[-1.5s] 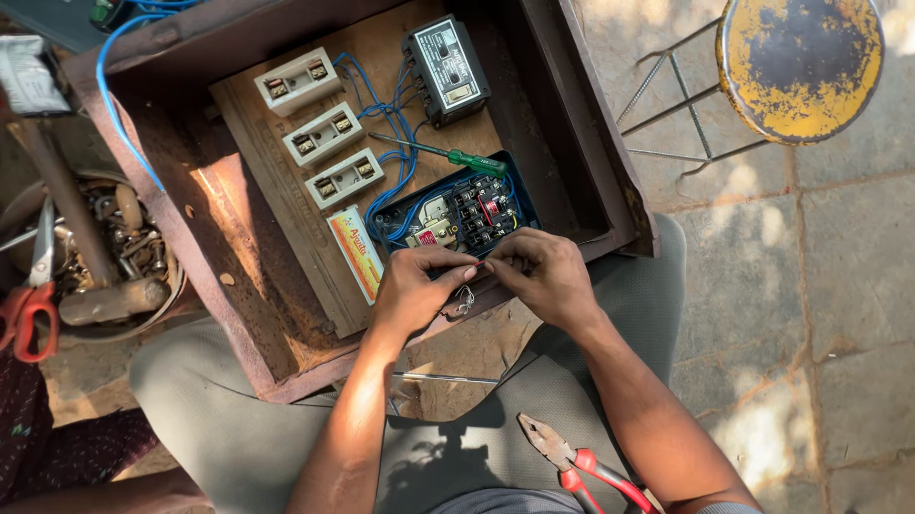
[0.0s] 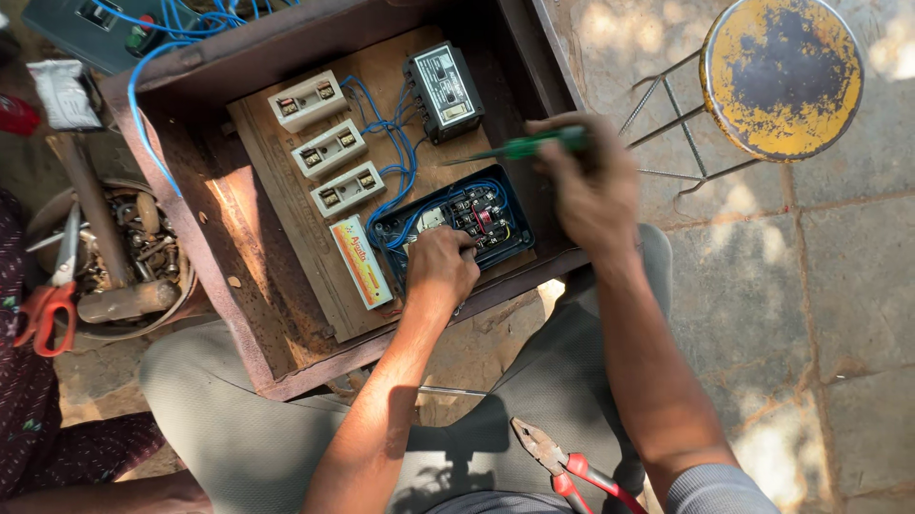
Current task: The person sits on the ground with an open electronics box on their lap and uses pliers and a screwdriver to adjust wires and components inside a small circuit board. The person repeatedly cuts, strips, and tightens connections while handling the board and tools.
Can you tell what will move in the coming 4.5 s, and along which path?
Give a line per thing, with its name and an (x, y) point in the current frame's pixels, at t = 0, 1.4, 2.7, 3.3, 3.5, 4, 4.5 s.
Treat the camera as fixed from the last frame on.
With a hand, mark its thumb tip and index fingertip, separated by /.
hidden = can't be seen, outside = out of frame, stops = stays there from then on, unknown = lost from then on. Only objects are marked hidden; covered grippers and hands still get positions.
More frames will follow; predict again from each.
green-handled screwdriver: (518, 148) (527, 218) (703, 385) (529, 406) (517, 404) (506, 378) (618, 305)
left hand: (469, 250)/(473, 239) (476, 252)/(482, 248) (430, 447)/(433, 410) (454, 397)/(438, 385) (477, 395)/(463, 382) (496, 365)/(493, 356) (487, 285)/(489, 278)
right hand: (540, 153)/(544, 129) (544, 219)/(554, 191) (678, 395)/(672, 367) (573, 413)/(566, 375) (570, 410)/(563, 376) (556, 378)/(544, 416) (643, 306)/(677, 287)

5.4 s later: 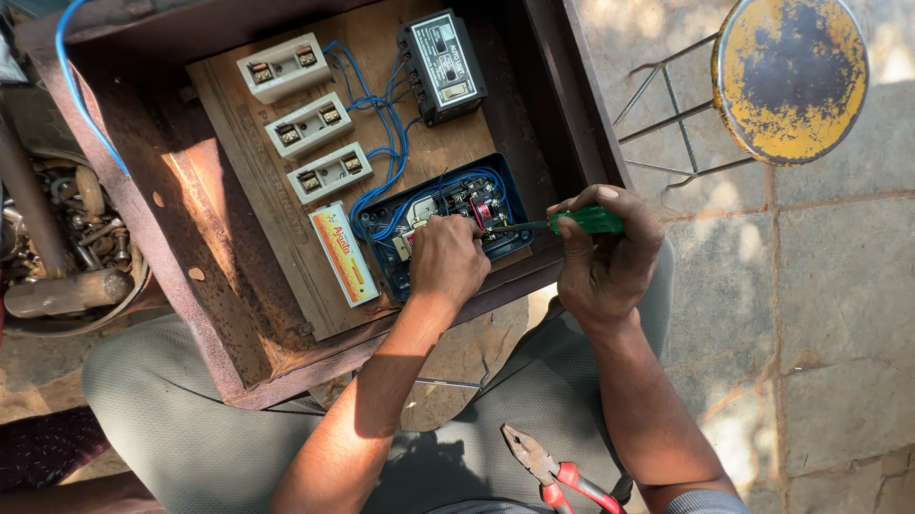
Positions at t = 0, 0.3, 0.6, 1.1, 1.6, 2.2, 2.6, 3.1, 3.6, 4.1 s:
green-handled screwdriver: (563, 223) (560, 222) (558, 217) (542, 227) (542, 226) (547, 230) (542, 227) (537, 237) (541, 224) (526, 230)
left hand: (472, 241)/(476, 242) (478, 239)/(483, 237) (484, 238)/(487, 235) (475, 259)/(482, 234) (485, 270)/(486, 228) (488, 265)/(485, 223) (485, 264)/(488, 222) (490, 242)/(493, 218) (499, 240)/(501, 217) (501, 239)/(503, 217)
right hand: (559, 220)/(606, 194) (548, 221)/(596, 193) (541, 215)/(589, 186) (518, 228)/(552, 205) (529, 234)/(555, 199) (538, 233)/(558, 200) (536, 228)/(554, 196) (555, 246)/(589, 241) (571, 241)/(598, 216) (559, 247)/(582, 243)

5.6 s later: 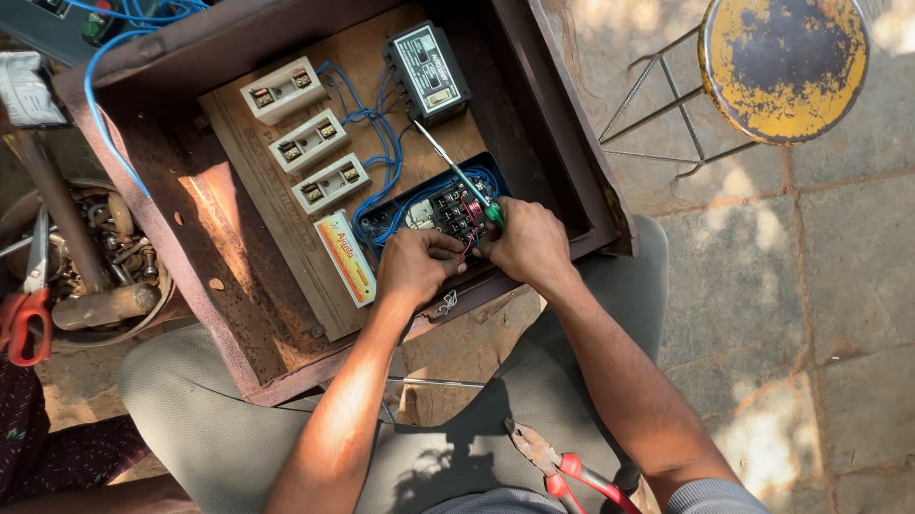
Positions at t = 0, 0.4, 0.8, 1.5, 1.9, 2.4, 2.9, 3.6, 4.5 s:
green-handled screwdriver: (469, 184) (477, 184) (477, 184) (448, 187) (476, 178) (509, 174) (484, 165) (513, 161) (557, 189)
left hand: (463, 267)/(459, 249) (456, 266)/(455, 256) (424, 257)/(413, 268) (440, 260)/(438, 245) (469, 262)/(468, 244) (475, 250)/(474, 235) (469, 243)/(463, 238) (464, 243)/(461, 242) (467, 242)/(467, 244)
right hand: (483, 245)/(500, 230) (492, 245)/(509, 227) (481, 246)/(512, 226) (462, 251)/(487, 234) (490, 239)/(508, 218) (493, 230)/(520, 226) (492, 224)/(510, 218) (521, 174)/(534, 160) (530, 199)/(570, 161)

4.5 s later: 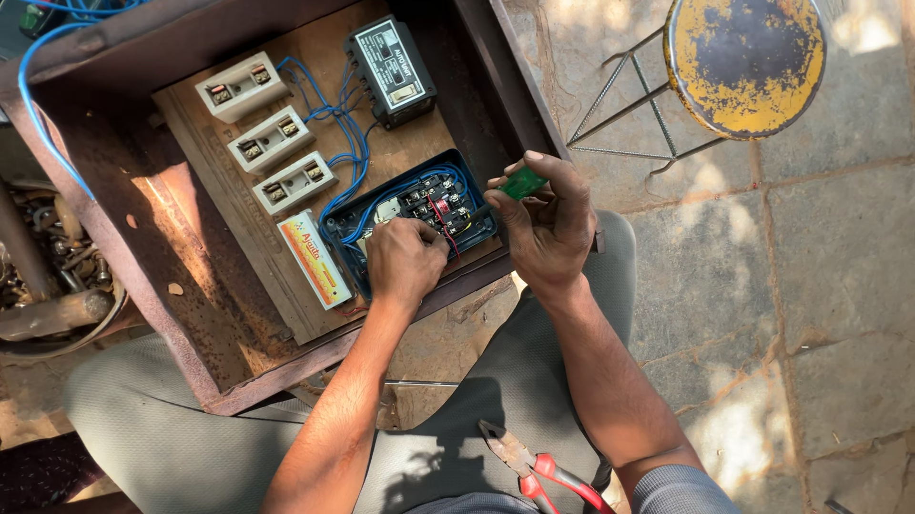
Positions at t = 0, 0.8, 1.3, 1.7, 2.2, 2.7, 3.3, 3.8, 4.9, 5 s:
green-handled screwdriver: (519, 186) (480, 210) (473, 229) (475, 228) (475, 226) (473, 226) (473, 226) (483, 232) hidden hidden
left hand: (438, 241)/(438, 243) (446, 241)/(444, 241) (447, 242)/(443, 240) (446, 242)/(444, 242) (446, 239)/(445, 238) (449, 236)/(450, 233) (456, 242)/(456, 231) (466, 238)/(465, 226) (471, 233)/(466, 221) (470, 231)/(465, 219)
right hand: (494, 196)/(530, 156) (460, 219)/(477, 200) (470, 234)/(468, 221) (480, 235)/(483, 218) (482, 231)/(487, 207) (485, 230)/(487, 212) (477, 227)/(485, 204) (517, 246)/(534, 225) (490, 244)/(514, 233) (472, 238)/(498, 231)

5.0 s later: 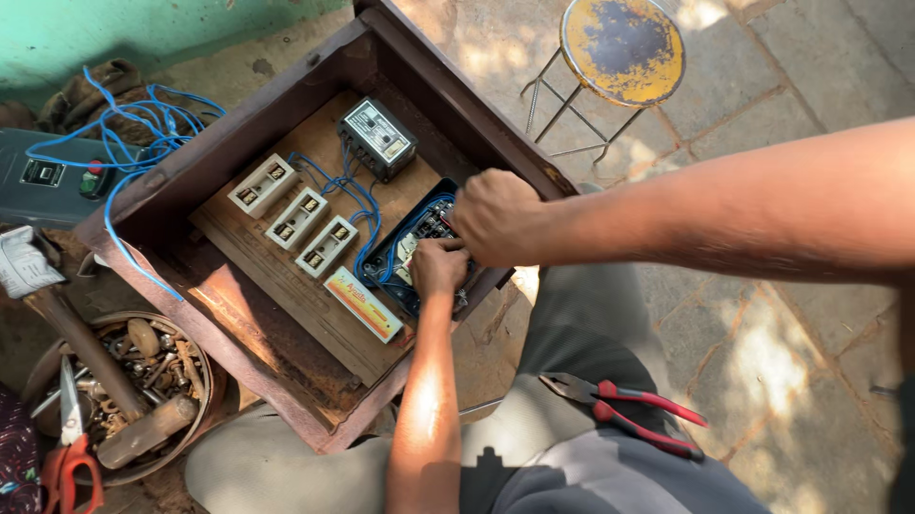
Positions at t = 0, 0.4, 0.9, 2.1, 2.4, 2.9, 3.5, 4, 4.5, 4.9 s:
green-handled screwdriver: hidden (528, 200) (588, 232) (449, 230) (437, 234) (443, 230) (443, 215) (447, 203) (447, 217) (446, 217)
left hand: (471, 245)/(462, 239) (459, 269)/(451, 259) (466, 279)/(458, 269) (467, 281)/(431, 216) (470, 276)/(429, 216) (449, 277)/(427, 240) (445, 268)/(441, 274) (439, 271)/(439, 276) (425, 266)/(423, 286) (420, 271)/(436, 275)
right hand: (481, 238)/(498, 227) (545, 220)/(559, 206) (592, 254)/(584, 249) (478, 255)/(490, 242) (470, 257)/(478, 239) (473, 259)/(479, 240) (470, 257)/(479, 232) (469, 253)/(485, 231) (468, 253)/(463, 239) (471, 247)/(474, 238)

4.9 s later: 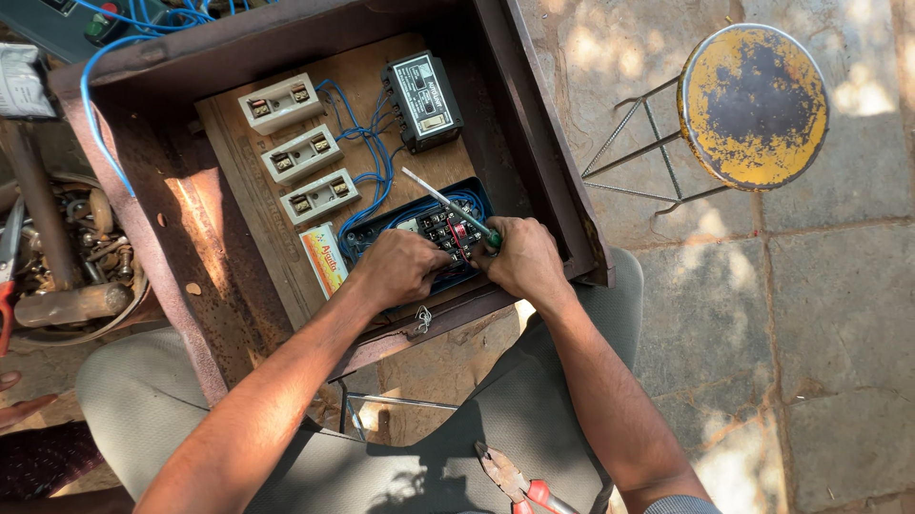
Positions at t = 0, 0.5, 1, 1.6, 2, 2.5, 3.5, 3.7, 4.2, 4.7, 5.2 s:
green-handled screwdriver: (466, 217) (457, 227) (465, 216) (477, 196) (451, 211) (454, 203) (462, 196) (464, 194) (458, 193) stops
left hand: (418, 258)/(434, 269) (427, 261)/(433, 270) (446, 252)/(448, 262) (443, 248)/(437, 250) (446, 255)/(439, 262) (440, 256)/(448, 243) (442, 248)/(442, 253) (435, 233)/(438, 241) (451, 255)/(447, 249) (443, 244)/(450, 235) (447, 244)/(453, 234)
right hand: (477, 260)/(485, 252) (477, 269)/(491, 254) (490, 262)/(491, 240) (475, 261)/(489, 240) (455, 265)/(472, 248) (457, 261)/(479, 249) (458, 257)/(492, 246) stops

